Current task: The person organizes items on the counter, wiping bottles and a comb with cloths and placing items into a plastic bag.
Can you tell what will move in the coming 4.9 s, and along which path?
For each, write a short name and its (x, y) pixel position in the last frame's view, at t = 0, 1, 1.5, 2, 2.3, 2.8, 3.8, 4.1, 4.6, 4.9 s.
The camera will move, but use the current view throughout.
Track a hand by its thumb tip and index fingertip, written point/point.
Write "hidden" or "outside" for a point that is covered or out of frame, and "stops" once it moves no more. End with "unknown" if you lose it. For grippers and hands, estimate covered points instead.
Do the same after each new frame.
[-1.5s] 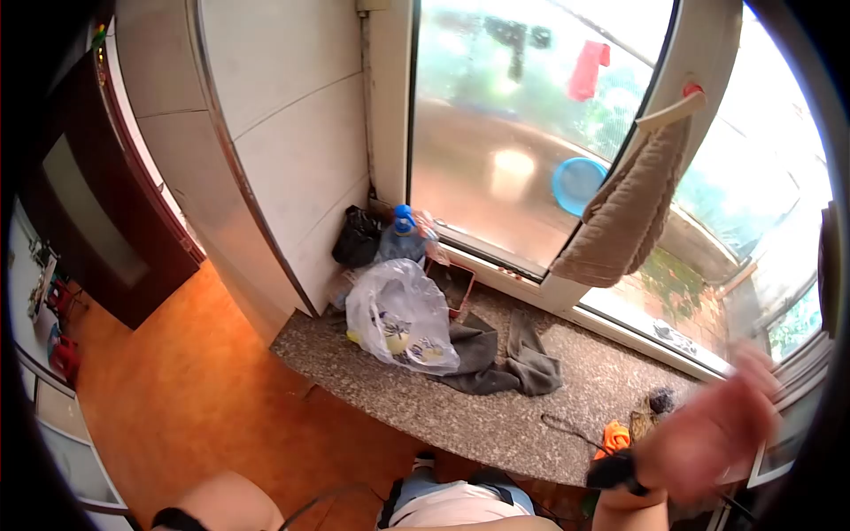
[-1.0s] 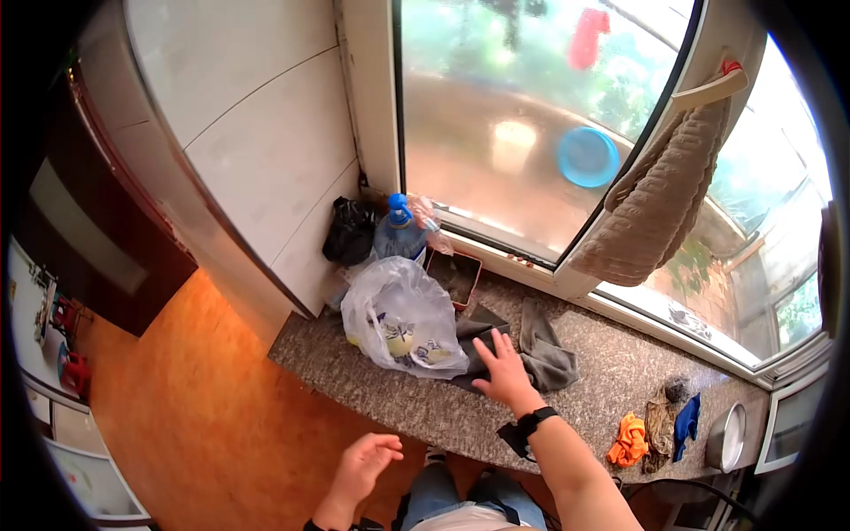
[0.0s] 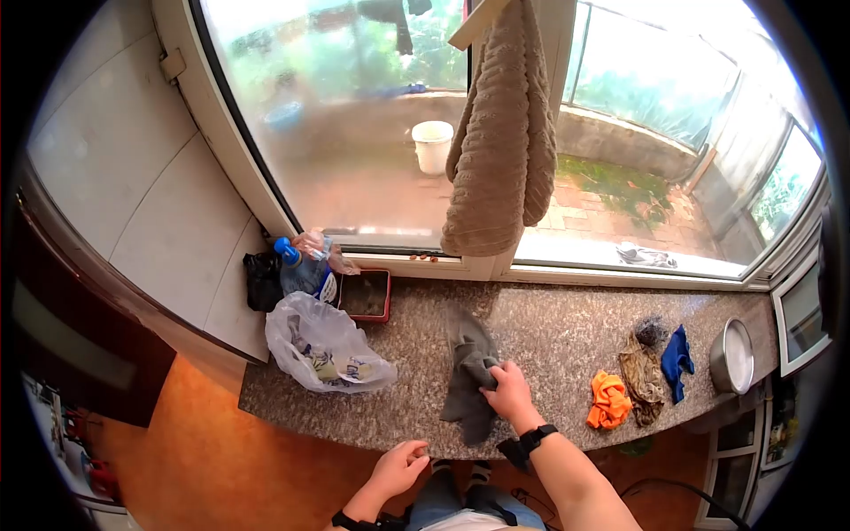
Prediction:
dark grey cloth: (471, 381) (542, 442) (498, 379) (506, 374) stops
large translucent plastic bag: (325, 345) (326, 338) (320, 440) (278, 466) (248, 462) (221, 417) (233, 416) (240, 410) (253, 409) (246, 417)
yellow-green cucumber: hidden hidden (313, 375) (313, 375) (312, 370) (333, 372) stops
clear plastic bottle with white cap: (267, 332) (267, 332) (267, 332) (267, 332) (267, 332) (231, 338) (124, 318) stops
bunch of black, white and red plastic bags: (263, 281) (263, 281) (263, 281) (263, 281) (263, 281) (263, 281) (261, 292) (268, 351) (283, 308) (289, 320)
left hand: (428, 456)/(424, 440) (372, 383)/(330, 338) (311, 460)/(304, 445) (261, 488)/(248, 476) (236, 472)/(224, 460) (208, 425)/(203, 413) (230, 416)/(226, 401) (250, 390)/(236, 367) (268, 391)/(259, 374) (256, 400)/(250, 385)
right hand: (482, 389)/(490, 371) (552, 465)/(563, 448) (504, 393)/(520, 369) (365, 414)/(357, 388) (324, 380)/(315, 350) (266, 352)/(249, 326) (246, 308)/(236, 277) (260, 358)/(245, 337) (271, 311)/(264, 266) (272, 339)/(274, 314)

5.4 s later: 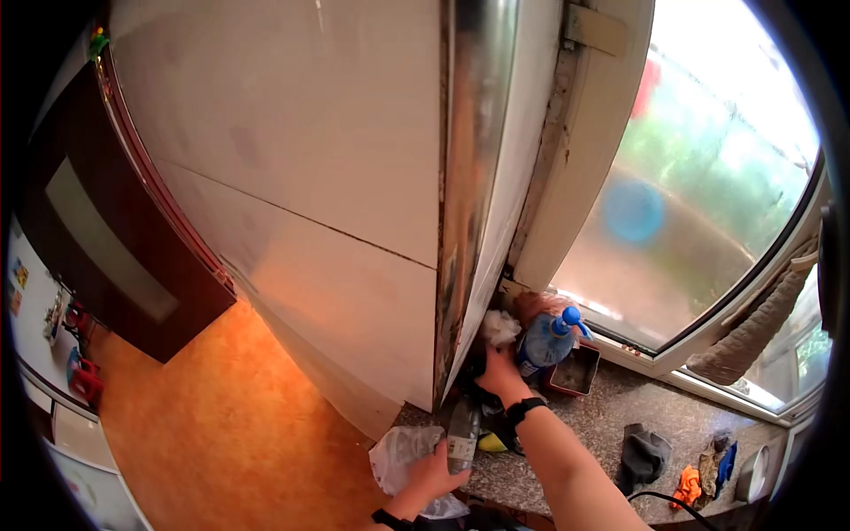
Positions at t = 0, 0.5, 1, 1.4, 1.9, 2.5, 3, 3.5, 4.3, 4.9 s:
large translucent plastic bag: (408, 466) (377, 480) (419, 473) outside outside (593, 495) (609, 495) (594, 485) (578, 486) (584, 479)
clear plastic bottle with white cap: (462, 435) (438, 453) (461, 432) stops
bunch of black, white and red plastic bags: (489, 350) (526, 364) (632, 446) (615, 479) (598, 530) (597, 476) (603, 471) (589, 482) (570, 476) (576, 484)
left hand: (469, 471)/(442, 437) (437, 487)/(414, 454) (439, 450)/(429, 430) outside/(443, 530) outside outside outside (534, 521)/(532, 524) (531, 506)/(529, 508) (518, 498)/(517, 497)
right hand: (476, 374)/(485, 334) (513, 381)/(524, 366) (642, 448)/(634, 442) (638, 471)/(621, 463) (615, 530)/(611, 517) (601, 481)/(601, 468) (594, 472)/(599, 456) (587, 497)/(598, 470) (587, 479)/(605, 458) (586, 491)/(601, 476)

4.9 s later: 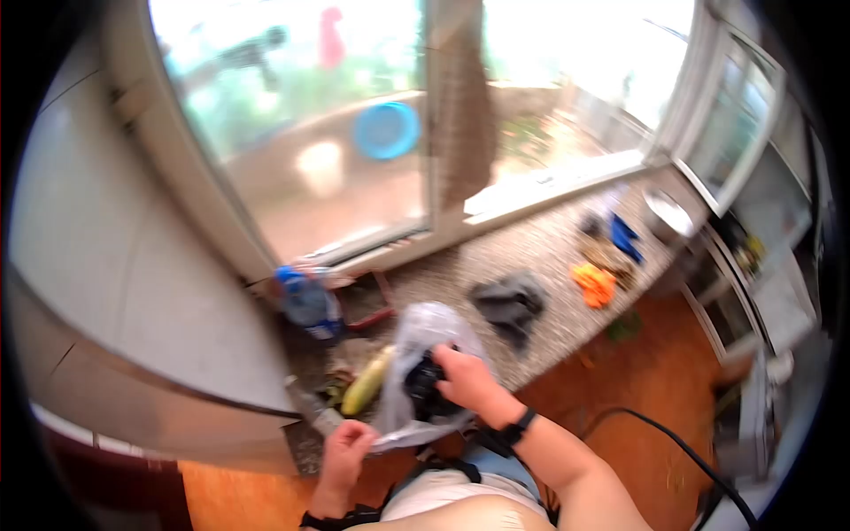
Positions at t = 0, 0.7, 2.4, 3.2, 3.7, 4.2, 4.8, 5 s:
large translucent plastic bag: (429, 372) (394, 379) (431, 374) (386, 382) (363, 395) (363, 395) (393, 368) (395, 365)
bunch of black, white and red plastic bags: (428, 381) (393, 376) hidden hidden hidden hidden hidden hidden
crumpled pinkish plastic bag: (316, 273) (309, 274) hidden (398, 417) (398, 417) (398, 417) hidden hidden
dirty olive and beige rag: (345, 362) (345, 362) (345, 362) (338, 369) (344, 364) (365, 340) (429, 370) (414, 391)
left hand: (373, 432)/(371, 431) (368, 444)/(369, 440) (369, 438)/(367, 434) (403, 439)/(401, 422) (391, 447)/(391, 432) (346, 436)/(340, 429) (389, 421)/(387, 420) (398, 428)/(395, 427)
right hand: (442, 380)/(438, 358) (325, 270)/(299, 249) (439, 401)/(443, 407) (332, 364)/(323, 353) (343, 365)/(332, 355) (366, 312)/(359, 302) (435, 335)/(425, 330) (418, 378)/(403, 368)

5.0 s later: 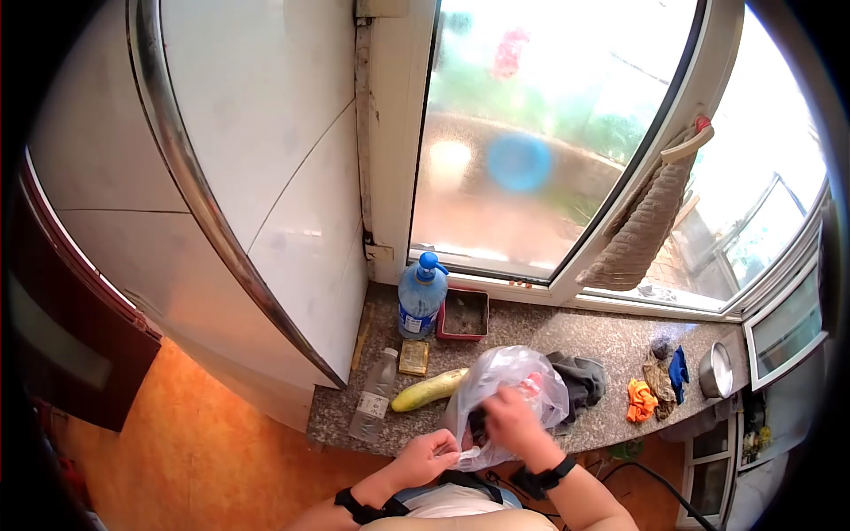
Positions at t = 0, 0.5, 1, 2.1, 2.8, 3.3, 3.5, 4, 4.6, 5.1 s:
clear plastic bottle with white cap: (375, 397) (375, 397) (375, 397) (381, 374) (375, 377) (382, 374) (384, 373) (382, 375) (409, 390) (569, 473)
dirty olive and beige rag: (481, 423) (499, 421) (513, 419) stops
small flat gold box: (413, 357) (413, 357) (413, 357) (416, 365) (501, 313) (482, 348) (480, 350) (555, 387) (647, 427) (666, 502)
red square tin: (464, 315) (464, 315) (464, 315) (464, 315) (464, 315) (464, 315) (464, 315) (520, 301) (656, 389) (684, 478)
left hand: (458, 451)/(454, 449) (407, 414)/(402, 403) (382, 353)/(373, 341) (391, 392)/(371, 371) (388, 396)/(363, 375) (389, 390)/(370, 369) (389, 388)/(370, 366) (384, 396)/(366, 371) (390, 408)/(385, 381) (582, 502)/(586, 496)
right hand: (494, 415)/(487, 401) (484, 427)/(483, 417) (543, 398)/(542, 394) (424, 356)/(421, 340) (505, 309)/(513, 300) (483, 343)/(482, 330) (483, 342)/(483, 330) (547, 320)/(546, 315) (657, 422)/(660, 421) (675, 496)/(678, 495)

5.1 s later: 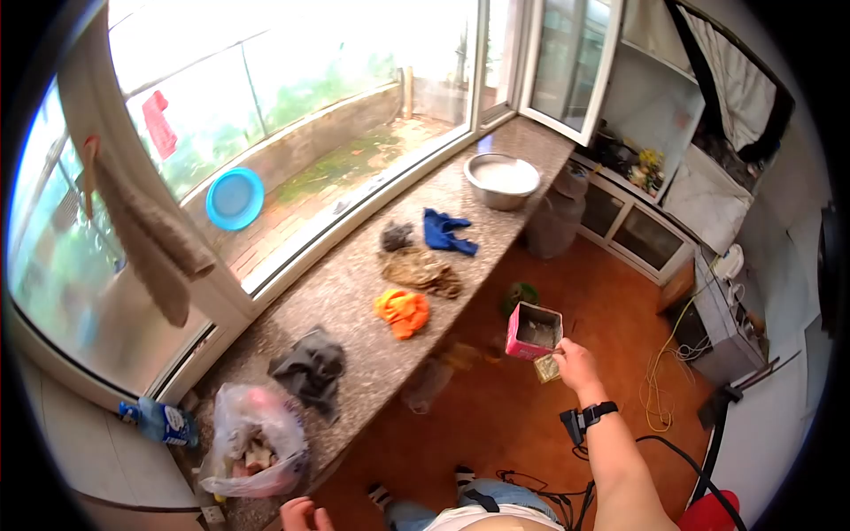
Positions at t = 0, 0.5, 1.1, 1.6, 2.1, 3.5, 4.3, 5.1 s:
small flat gold box: (547, 368) (581, 336) (550, 293) (538, 302) (535, 304) (541, 310) (541, 309) (543, 297)
red square tin: (534, 332) (574, 304) (544, 274) (528, 288) (524, 294) (530, 299) (531, 299) (532, 288)
left hand: (321, 507)/(312, 501) (493, 350)/(489, 336) (510, 247)/(505, 229) stops
right hand: (554, 351)/(558, 347) (584, 324)/(588, 321) (553, 286)/(552, 288) (539, 296)/(534, 296) (537, 300)/(531, 300) (541, 309)/(536, 308) (543, 308)/(538, 307) (543, 296)/(540, 297)

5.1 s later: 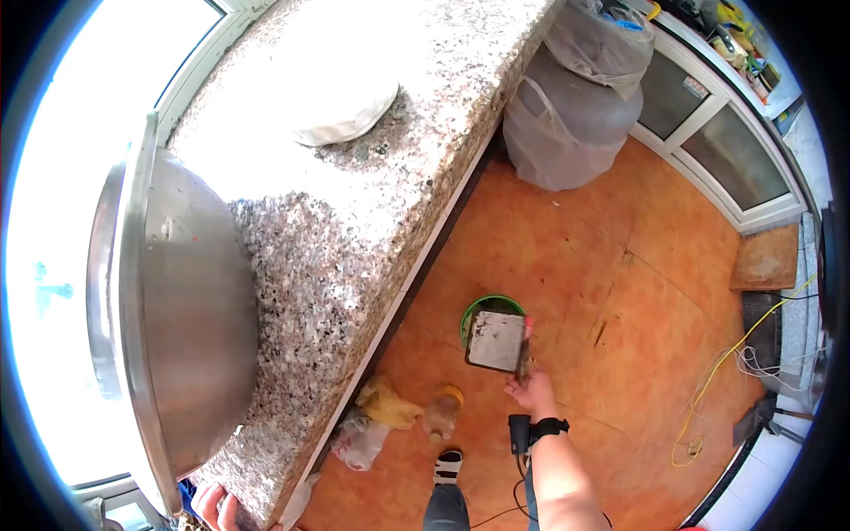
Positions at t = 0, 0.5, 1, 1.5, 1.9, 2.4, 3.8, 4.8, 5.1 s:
small flat gold box: (523, 360) (502, 394) outside hidden hidden hidden outside outside outside
red square tin: (498, 341) (482, 370) (417, 520) outside outside hidden outside outside outside
left hand: (274, 524)/(232, 496) (272, 520)/(230, 494) outside/(223, 506) outside outside unknown
right hand: (523, 356)/(515, 359) (513, 380)/(512, 382) outside unknown

